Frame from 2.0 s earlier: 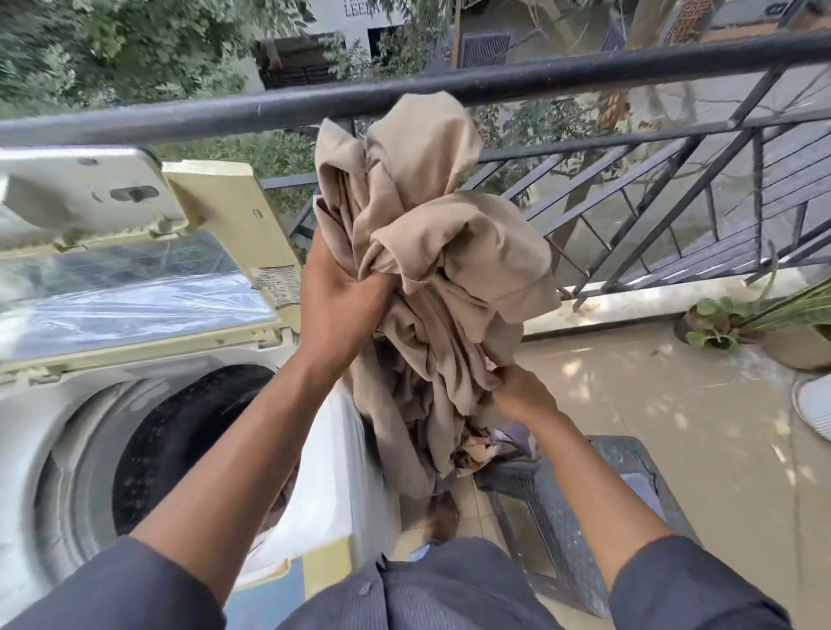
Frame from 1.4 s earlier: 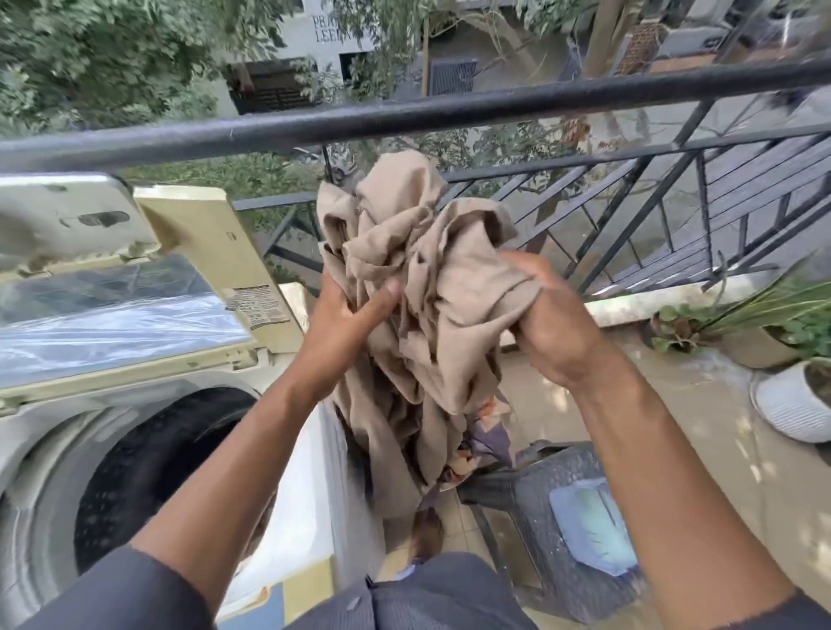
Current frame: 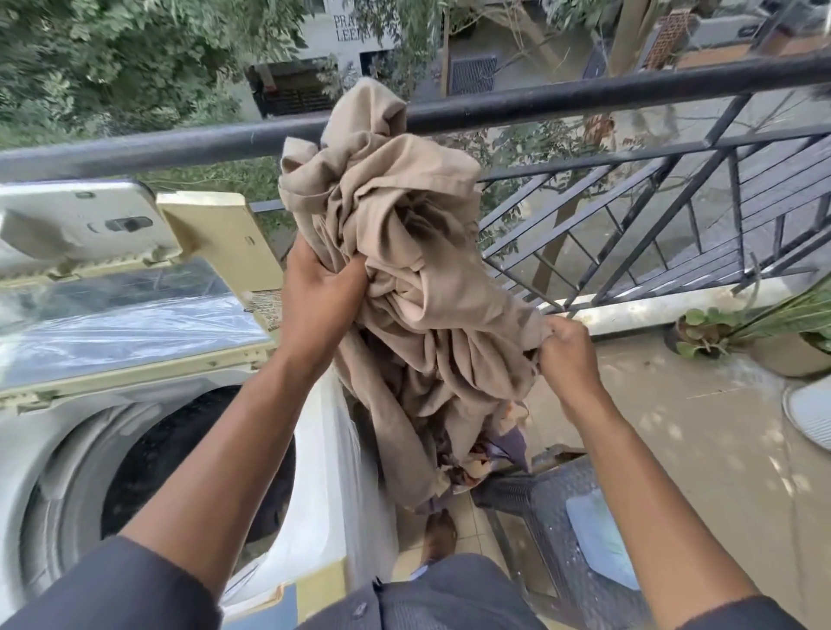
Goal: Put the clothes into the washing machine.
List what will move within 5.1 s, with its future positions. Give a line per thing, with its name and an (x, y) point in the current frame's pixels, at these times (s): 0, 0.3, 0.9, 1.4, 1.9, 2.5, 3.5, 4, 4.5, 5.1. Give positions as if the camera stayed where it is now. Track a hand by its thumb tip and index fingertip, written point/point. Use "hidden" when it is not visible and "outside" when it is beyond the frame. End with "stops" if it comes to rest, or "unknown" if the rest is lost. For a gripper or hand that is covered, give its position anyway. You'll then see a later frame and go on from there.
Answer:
beige sheet: (409, 286) (418, 288) (421, 291) (425, 294) (419, 262) (437, 304) (441, 315) (436, 305) (427, 264) (455, 330)
left hand: (371, 243)/(362, 217) (371, 268)/(322, 227) (465, 317)/(369, 247) (418, 269)/(355, 256) (393, 236)/(331, 215) (404, 297)/(356, 273) (485, 337)/(448, 265) (442, 268)/(395, 240) (433, 224)/(384, 199) (431, 313)/(381, 267)
right hand: (545, 348)/(529, 351) (538, 284)/(521, 297) (464, 281)/(446, 291) (543, 358)/(528, 340) (475, 415)/(476, 424) (536, 283)/(505, 268) (461, 274)/(425, 267) (541, 313)/(529, 306) (477, 391)/(488, 392) (590, 315)/(582, 307)

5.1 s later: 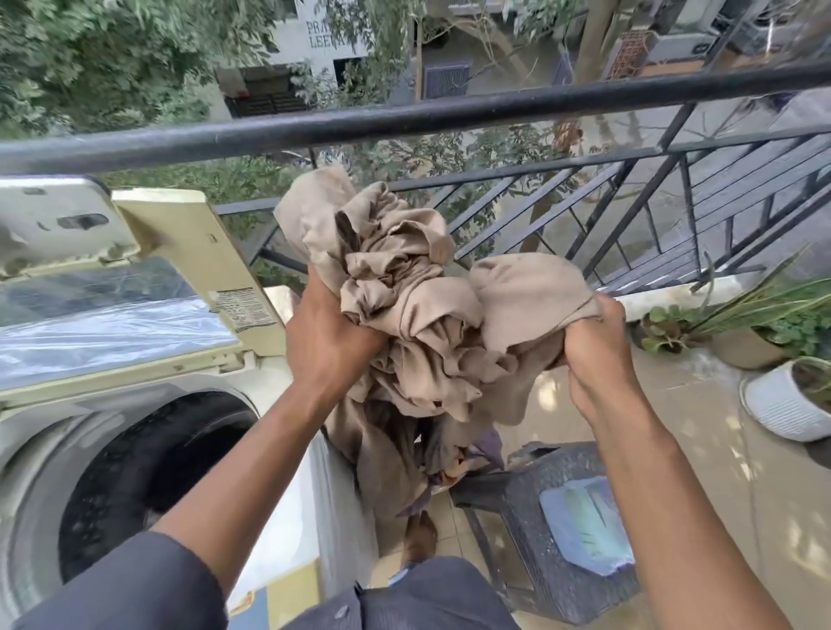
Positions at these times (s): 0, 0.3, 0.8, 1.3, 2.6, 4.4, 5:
beige sheet: (422, 325) (424, 313) (420, 339) (412, 344) (426, 329) (422, 265) (444, 336)
left hand: (397, 309)/(348, 265) (407, 329)/(376, 305) (435, 362)/(377, 209) (414, 350)/(410, 272) (394, 330)/(385, 253) (401, 235)/(362, 154) (393, 313)/(362, 246)
right hand: (550, 308)/(540, 299) (503, 292)/(478, 254) (424, 291)/(410, 249) (445, 318)/(439, 257) (585, 287)/(576, 297) (468, 405)/(472, 393) (565, 307)/(552, 276)

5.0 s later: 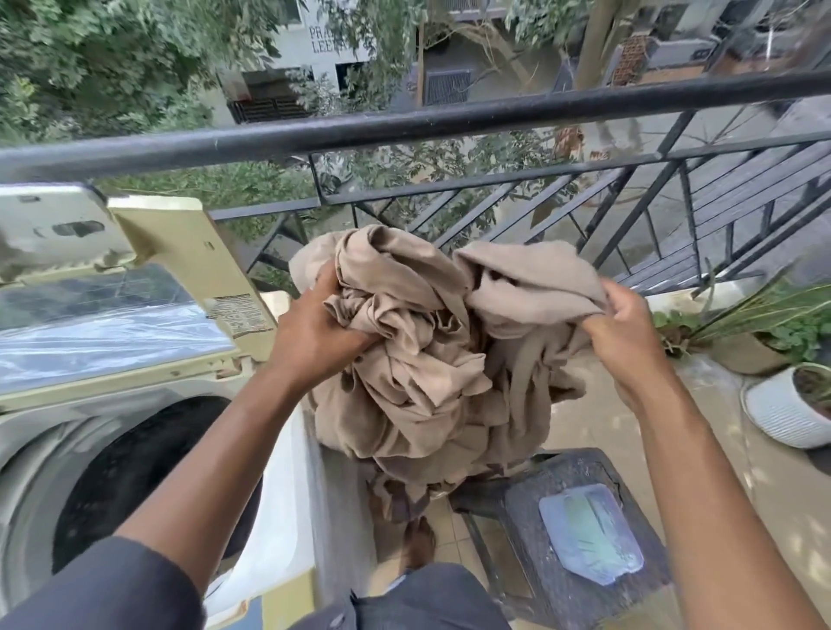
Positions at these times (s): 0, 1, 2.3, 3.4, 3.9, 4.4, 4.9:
beige sheet: (441, 344) (402, 320) (422, 294) hidden hidden (52, 478) (121, 466)
left hand: (390, 321)/(360, 253) (389, 302)/(350, 264) (373, 255)/(338, 224) unknown
right hand: (564, 316)/(551, 284) (455, 302)/(409, 312) (491, 405)/(474, 404) unknown

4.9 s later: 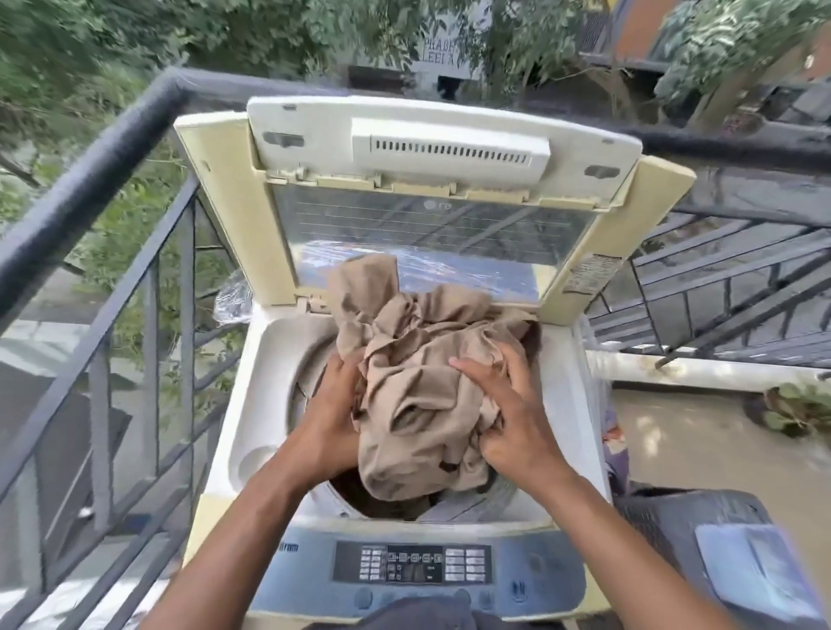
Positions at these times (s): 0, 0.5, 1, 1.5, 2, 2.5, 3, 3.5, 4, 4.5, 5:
beige sheet: (422, 377) (411, 428) (412, 426) (430, 417) stops
purple and orange patterned sheet: (614, 448) (614, 448) (614, 448) (614, 448) (614, 448) (613, 408) (561, 423) (571, 414) (614, 404) (670, 402) (704, 394)
left hand: (416, 427)/(381, 336) (344, 423)/(349, 401) (379, 431)/(370, 425) (473, 434)/(467, 420) (660, 413)/(661, 407) (627, 430)/(609, 425) (567, 444)/(555, 442) (572, 431)/(570, 435) (572, 424)/(581, 427) (653, 360)/(676, 367) (667, 328)/(678, 332)
right hand: (492, 432)/(452, 360) (482, 464)/(473, 460) (452, 449)/(458, 458) (513, 443)/(505, 440) (665, 435)/(655, 426) (644, 446)/(636, 438) (565, 439)/(563, 430) (576, 433)/(589, 437) (657, 410)/(649, 411) (668, 422)/(674, 392) (754, 388)/(733, 362)

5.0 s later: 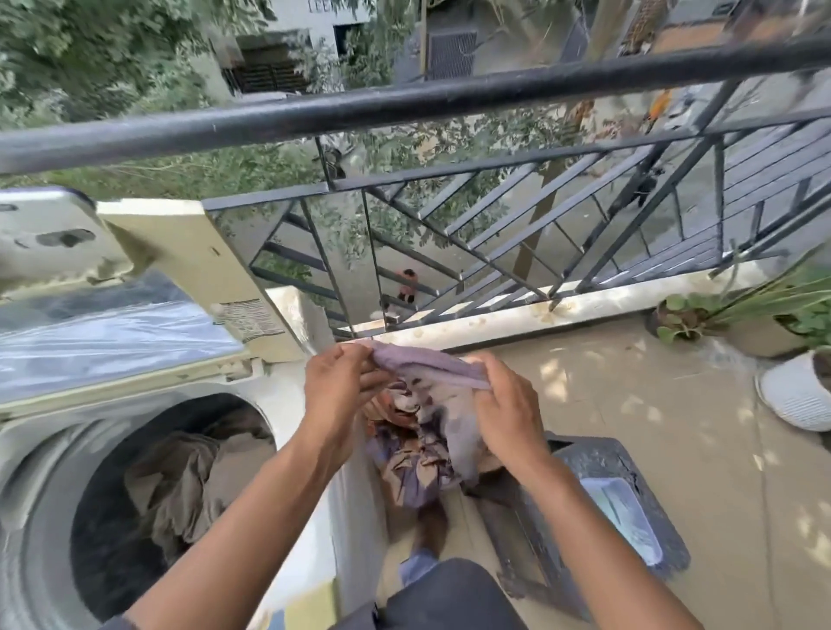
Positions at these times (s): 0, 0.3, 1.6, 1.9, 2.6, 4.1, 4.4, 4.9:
purple and orange patterned sheet: (426, 416) (446, 420) (435, 410) (439, 424) (435, 407) (434, 396) (450, 395) (428, 371)
left hand: (365, 355)/(383, 354) (418, 391)/(396, 309) (408, 334)/(364, 329) (401, 382)/(374, 346) (389, 289)/(397, 306) (382, 335)/(376, 316) (406, 401)/(419, 283) (404, 332)/(431, 313)
right hand: (486, 391)/(466, 364) (469, 357)/(458, 358) (542, 361)/(525, 348) (557, 334)/(532, 327) (492, 307)/(457, 301) (538, 329)/(518, 322) (499, 276)/(480, 268) (467, 407)/(474, 333)

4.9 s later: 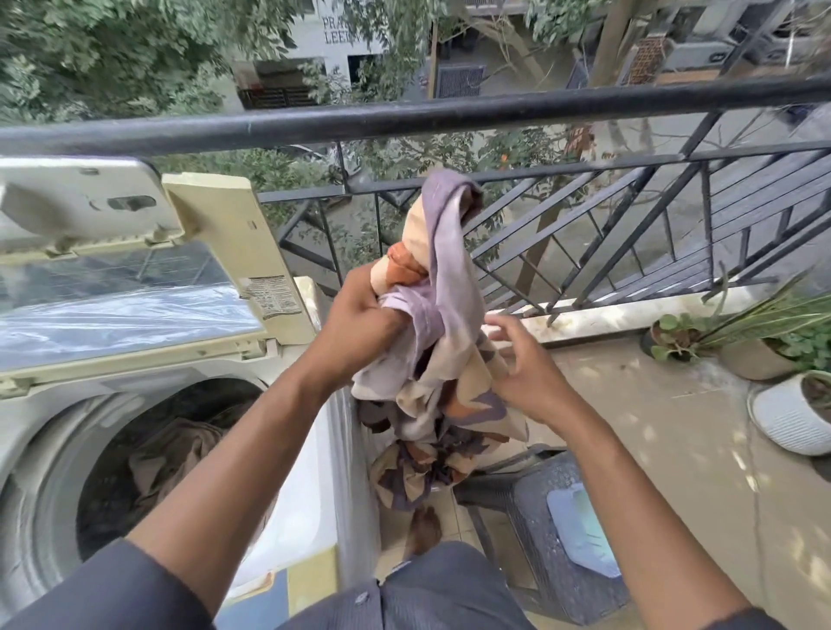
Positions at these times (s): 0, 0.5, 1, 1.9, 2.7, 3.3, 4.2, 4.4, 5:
purple and orange patterned sheet: (435, 344) (424, 329) (451, 327) (437, 351) (422, 300) (414, 302) (405, 315) (418, 307) (405, 325)
left hand: (416, 303)/(441, 286) (397, 281)/(419, 275) (392, 266)/(404, 253) (411, 352)/(439, 302) (405, 276)/(418, 240) (364, 256)/(394, 230) (344, 268)/(360, 263) (339, 268)/(354, 258) (336, 288)/(356, 274)
right hand: (468, 384)/(477, 319) (492, 367)/(496, 378) (519, 260)/(522, 251) (468, 301)/(449, 293) (486, 375)/(483, 379) (529, 314)/(518, 323) (532, 331)/(523, 328) (549, 290)/(541, 293) (512, 323)/(513, 325)

